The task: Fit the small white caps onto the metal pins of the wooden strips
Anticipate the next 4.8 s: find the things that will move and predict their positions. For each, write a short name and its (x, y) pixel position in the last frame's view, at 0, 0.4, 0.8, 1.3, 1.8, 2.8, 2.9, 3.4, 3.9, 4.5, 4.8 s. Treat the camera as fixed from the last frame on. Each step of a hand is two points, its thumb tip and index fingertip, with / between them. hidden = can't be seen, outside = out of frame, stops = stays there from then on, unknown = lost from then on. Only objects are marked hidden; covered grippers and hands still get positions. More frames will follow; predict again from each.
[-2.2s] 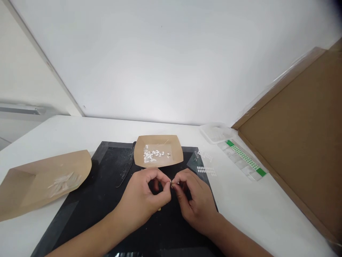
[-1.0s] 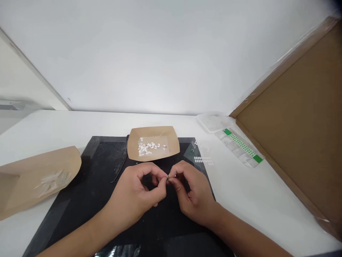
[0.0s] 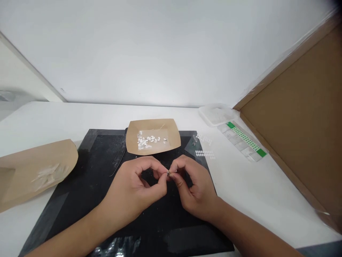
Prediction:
left hand: (167, 177)/(167, 179) (164, 180)/(166, 181) (166, 182)/(167, 184) (168, 181)/(169, 182) (164, 180)/(167, 182) (162, 181)/(164, 185) (164, 182)/(164, 185) (170, 176)/(167, 182) (169, 177)/(172, 179) (165, 177)/(169, 185) (168, 175)/(174, 177)

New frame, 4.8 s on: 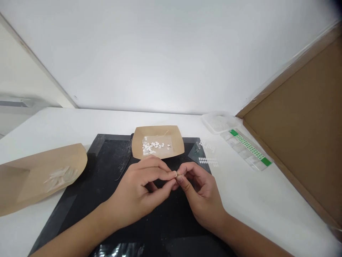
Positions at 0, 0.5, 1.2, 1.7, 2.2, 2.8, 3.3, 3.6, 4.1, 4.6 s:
left hand: (172, 181)/(178, 183) (176, 182)/(176, 184) (175, 181)/(174, 182) (167, 179)/(171, 180) (167, 182)/(173, 182) (169, 180)/(178, 176) (168, 177)/(175, 177) stops
right hand: (176, 175)/(178, 179) (180, 178)/(177, 184) (177, 177)/(178, 177) (176, 181)/(174, 177) (174, 178)/(171, 180) (180, 175)/(179, 179) stops

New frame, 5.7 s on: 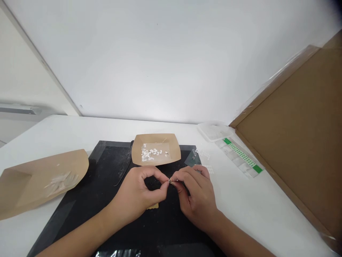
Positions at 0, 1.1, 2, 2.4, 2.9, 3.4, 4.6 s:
right hand: (178, 176)/(173, 182) (175, 179)/(173, 184) (175, 180)/(173, 186) (173, 182)/(172, 186) (171, 184)/(172, 186) (175, 181)/(174, 186) (169, 184)/(171, 187)

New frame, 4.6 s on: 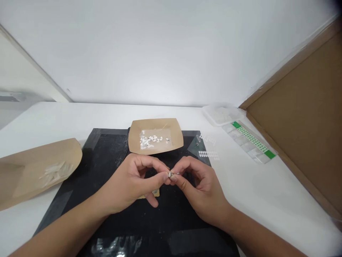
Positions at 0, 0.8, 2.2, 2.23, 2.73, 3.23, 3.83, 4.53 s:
small metal pin: (174, 173) (166, 172) hidden hidden hidden hidden hidden hidden
small white cap: (170, 174) (171, 167) (174, 157) (173, 156) (159, 165) (159, 171) (148, 185) (145, 185)
left hand: (172, 176)/(170, 181) (169, 171)/(174, 174) (147, 147)/(157, 136) (145, 146)/(156, 134) (90, 189)/(88, 181) (95, 202)/(95, 181) (116, 199)/(116, 189) (128, 195)/(125, 178)
right hand: (170, 174)/(172, 178) (177, 167)/(177, 174) (171, 162)/(165, 162) (171, 162)/(165, 162) (155, 174)/(155, 166) (153, 177)/(159, 175) (146, 188)/(147, 190) (144, 188)/(145, 190)

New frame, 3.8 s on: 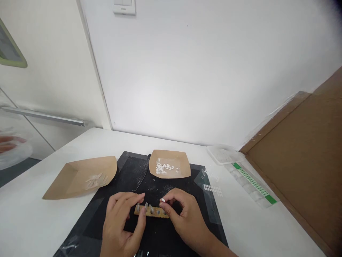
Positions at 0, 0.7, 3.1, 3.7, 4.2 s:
right hand: (161, 203)/(162, 205) (159, 204)/(160, 206) (168, 206)/(166, 202) (171, 206)/(168, 200) (183, 192)/(176, 195)

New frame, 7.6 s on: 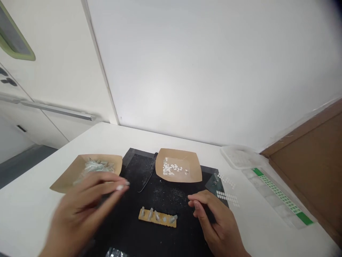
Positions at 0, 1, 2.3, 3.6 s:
small white cap: (120, 188) (192, 202) hidden (188, 208)
left hand: (119, 189)/(124, 186) (189, 202)/(186, 199) (186, 211)/(189, 214) (183, 208)/(191, 209)
right hand: (197, 203)/(190, 198) (189, 202)/(186, 204) (188, 209)/(190, 216) (190, 207)/(190, 214)

